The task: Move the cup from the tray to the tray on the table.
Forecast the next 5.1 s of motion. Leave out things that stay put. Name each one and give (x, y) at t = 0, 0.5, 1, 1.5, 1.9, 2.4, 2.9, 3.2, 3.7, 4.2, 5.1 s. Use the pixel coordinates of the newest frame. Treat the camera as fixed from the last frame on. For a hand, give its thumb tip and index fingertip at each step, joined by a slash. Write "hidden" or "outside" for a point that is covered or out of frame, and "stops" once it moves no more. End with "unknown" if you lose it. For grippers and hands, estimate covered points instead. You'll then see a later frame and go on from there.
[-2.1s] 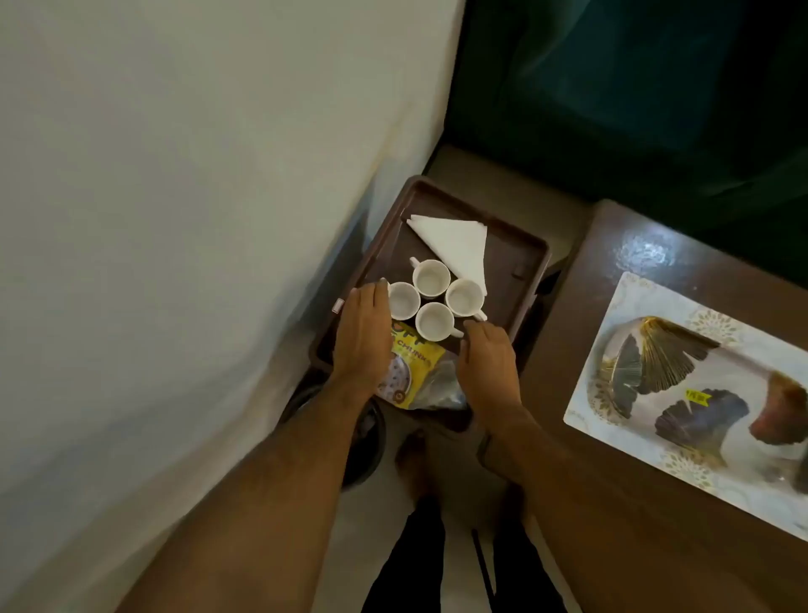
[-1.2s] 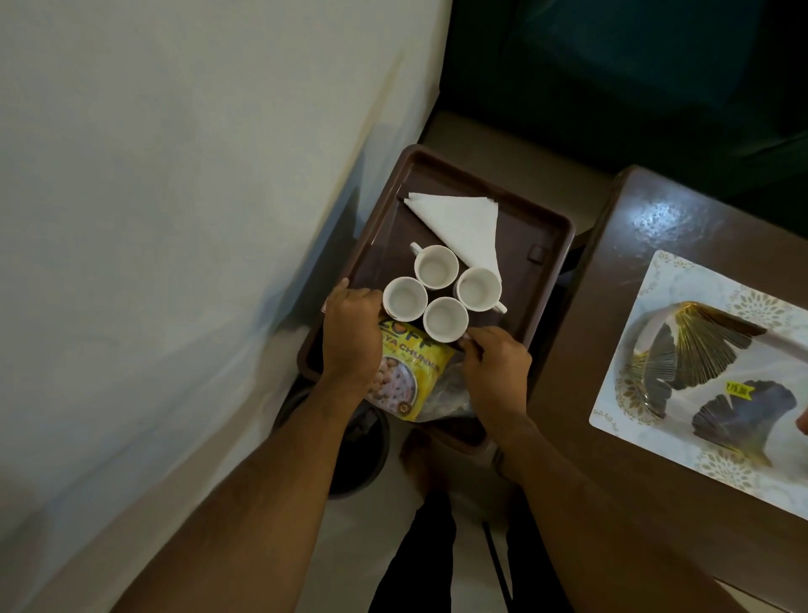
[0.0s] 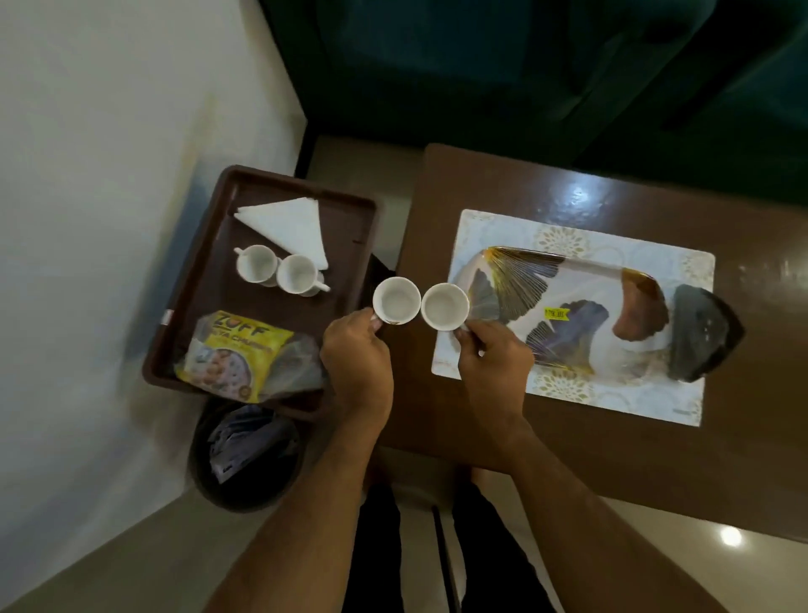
small white cup: (396, 301) (517, 319) (539, 327) stops
small white cup: (444, 307) (567, 327) (589, 337) stops
left hand: (366, 325)/(377, 339) (498, 341)/(504, 342) (532, 354)/(531, 350) (538, 353)/(532, 351) (540, 355)/(533, 353) (543, 355)/(534, 353) (549, 356)/(528, 352) (522, 347)/(491, 322) (367, 296)/(340, 268) (262, 295)/(244, 246) (241, 279)/(247, 292)
right hand: (462, 333)/(463, 327) (573, 356)/(574, 354) (588, 364)/(588, 366) (589, 363)/(591, 365) (584, 362)/(588, 367) (585, 362)/(586, 369) (587, 356)/(600, 363) (560, 347)/(590, 335) (403, 296)/(430, 267) (311, 294)/(318, 262) (315, 286)/(314, 284)

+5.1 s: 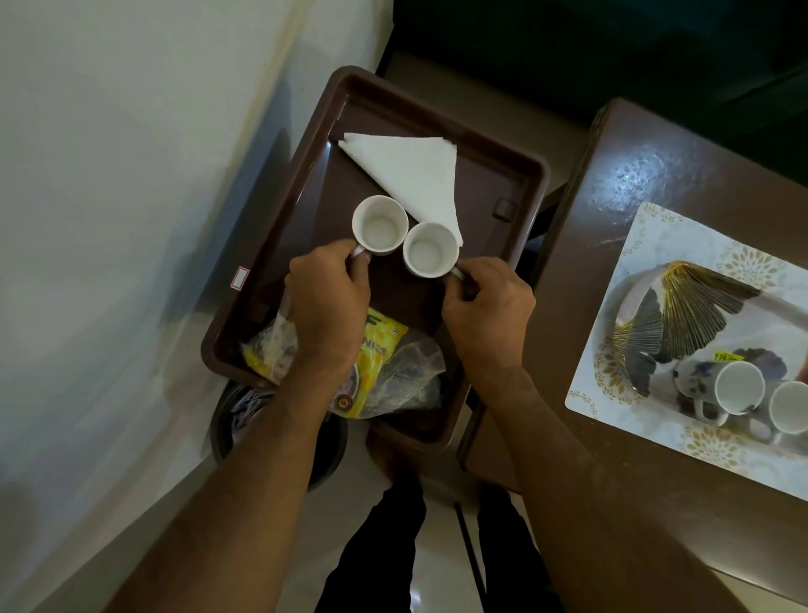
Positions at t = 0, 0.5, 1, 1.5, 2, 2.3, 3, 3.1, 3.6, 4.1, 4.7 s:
small white cup: (380, 225) (411, 235) (612, 267) (769, 301) (763, 320) (765, 321) (772, 327) (774, 327) (763, 323) stops
small white cup: (431, 250) (469, 251) (667, 280) outside (804, 329) (805, 331) outside outside outside outside outside
left hand: (360, 245)/(360, 264) (396, 263)/(397, 264) (595, 295)/(587, 294) (744, 320)/(732, 307) (727, 314)/(721, 317) (724, 308)/(734, 277) (787, 361)/(802, 294) (791, 354)/(787, 285) (773, 356)/(766, 293) (777, 358)/(776, 295) (774, 357)/(776, 291)
right hand: (458, 275)/(456, 271) (494, 283)/(493, 279) (679, 315)/(679, 312) outside outside outside outside (801, 352)/outside outside (804, 366)/outside (802, 369)/outside

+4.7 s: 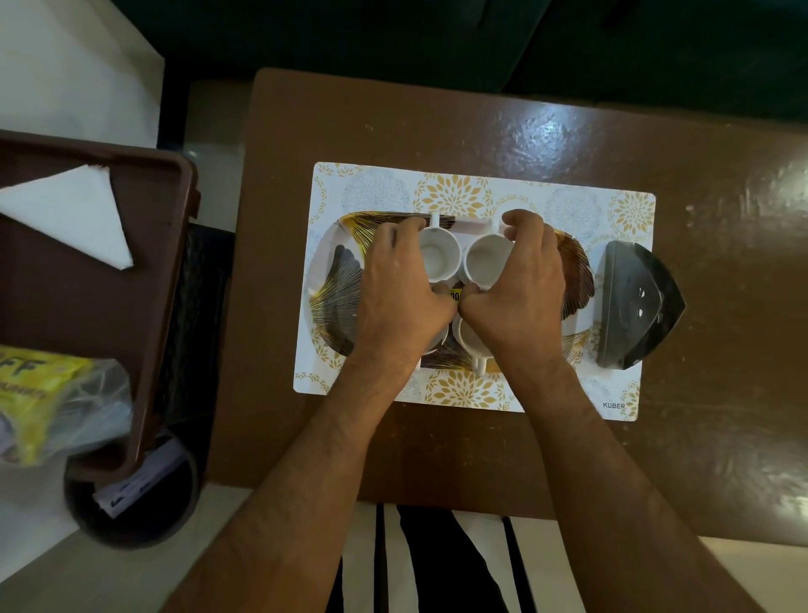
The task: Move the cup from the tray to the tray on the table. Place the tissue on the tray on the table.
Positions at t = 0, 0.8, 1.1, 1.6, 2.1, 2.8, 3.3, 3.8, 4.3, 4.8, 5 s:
folded white tissue: (74, 209) (74, 209) (74, 209) (70, 211) (73, 219) (78, 243) (108, 250) (217, 241) (419, 240) (635, 266) (679, 281)
left hand: (445, 285)/(420, 218) (176, 248)/(147, 213) (54, 244)/(24, 213) (33, 233)/outside (35, 225)/(40, 221) (16, 230)/(43, 228) (64, 235)/(59, 221) (184, 244)/(176, 210) (395, 271)/(397, 212) (603, 303)/(604, 245) (629, 310)/(631, 249)
right hand: (471, 289)/(506, 224) (221, 243)/(261, 180) (91, 237)/(119, 175) (83, 231)/(98, 189) (85, 243)/(85, 198) (59, 219)/(53, 199) (89, 223)/(69, 194) (197, 243)/(197, 202) (409, 249)/(427, 192) (646, 285)/(677, 220) (699, 302)/(723, 232)

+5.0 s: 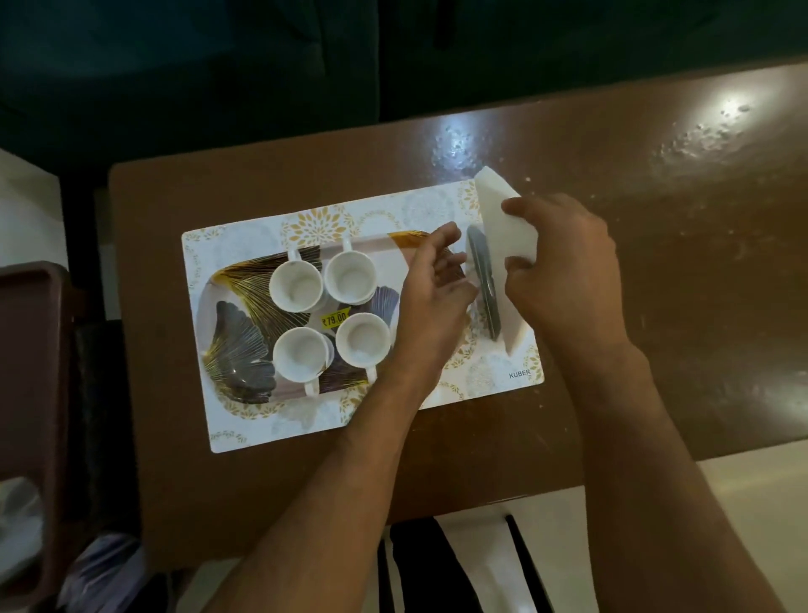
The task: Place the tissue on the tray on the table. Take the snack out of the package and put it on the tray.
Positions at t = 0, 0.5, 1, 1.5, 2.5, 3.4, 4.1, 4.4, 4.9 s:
folded white tissue: (508, 246) (504, 268) (505, 264) (506, 267) hidden hidden hidden hidden hidden
clear zip bag with blue seal: (18, 525) (18, 525) (18, 525) (18, 525) (18, 525) outside outside outside outside
left hand: (470, 285)/(456, 231) (486, 280)/(473, 236) (495, 276)/(481, 235) (480, 276)/(476, 233) (19, 424)/outside outside outside outside outside
right hand: (519, 260)/(513, 196) (523, 270)/(508, 221) (523, 267)/(511, 233) (515, 257)/(515, 235) (53, 408)/(63, 334) outside outside outside outside

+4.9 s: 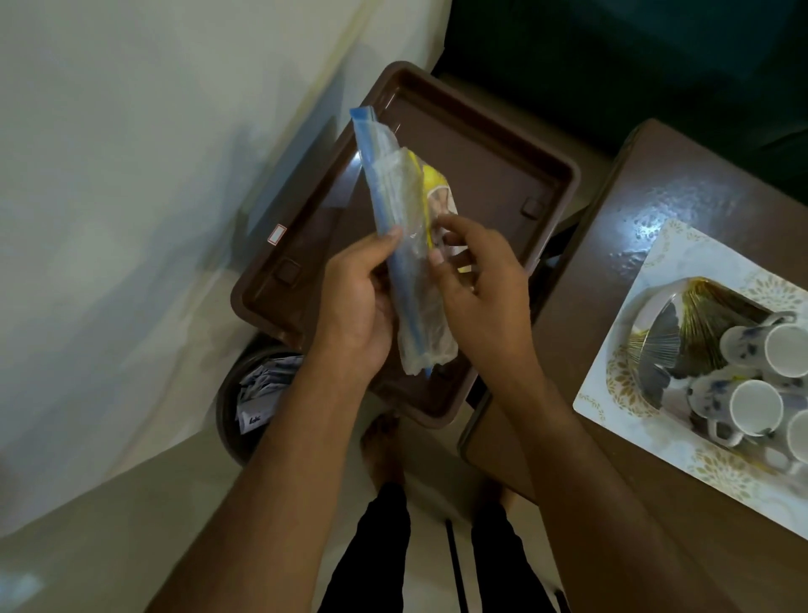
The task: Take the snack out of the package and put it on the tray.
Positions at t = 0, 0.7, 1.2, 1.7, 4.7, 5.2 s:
clear zip bag with blue seal: (410, 246) (391, 257) (392, 270) (405, 229) (449, 257) (514, 222)
yellow soya chunk packets: (433, 215) (426, 221) (436, 214) (441, 211) hidden (415, 273)
left hand: (399, 236)/(427, 226) (396, 253)/(404, 236) (390, 265)/(371, 263) (383, 243)/(398, 248) unknown
right hand: (434, 249)/(444, 217) (411, 272)/(423, 240) (453, 260)/(454, 235) (403, 266)/(405, 253) (479, 238)/(509, 218) (593, 239)/(607, 199)

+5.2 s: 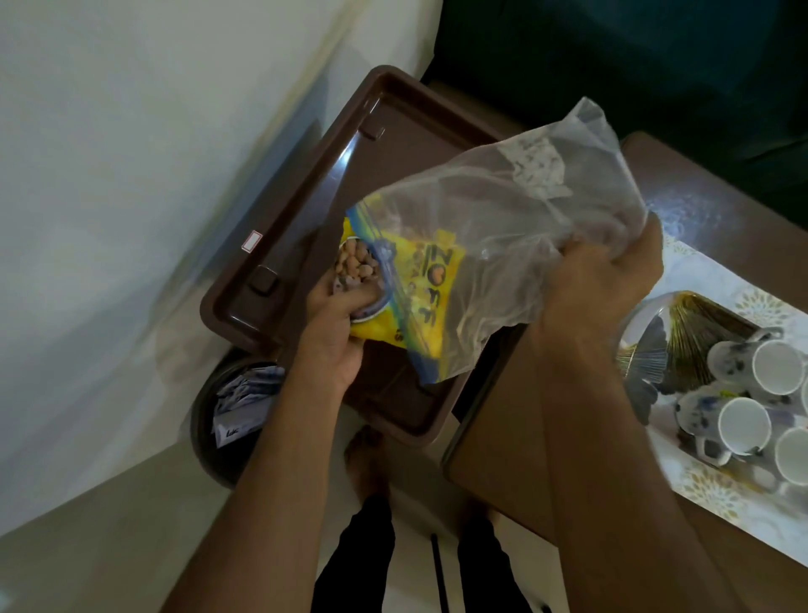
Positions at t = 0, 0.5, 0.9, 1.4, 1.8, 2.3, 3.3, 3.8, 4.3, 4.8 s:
clear zip bag with blue seal: (499, 234) (478, 188) (383, 270) (394, 304) (404, 335) (387, 324) (319, 319) (247, 371) (186, 432) (240, 440)
left hand: (388, 290)/(381, 266) (360, 252)/(310, 233) (320, 220)/(349, 240) (324, 313)/(346, 273) (299, 298)/(276, 279) (308, 332)/(296, 315) (284, 310)/(308, 298) (185, 350)/(195, 348) (190, 431)/(167, 419) (235, 453)/(241, 427)
right hand: (581, 252)/(596, 211) (559, 243)/(547, 200) (374, 400)/(379, 347) (486, 283)/(502, 283) (519, 299)/(555, 282) (477, 349)/(499, 334) (330, 378)/(373, 292) (263, 399)/(263, 362) (224, 441)/(197, 425) (265, 437)/(259, 432)

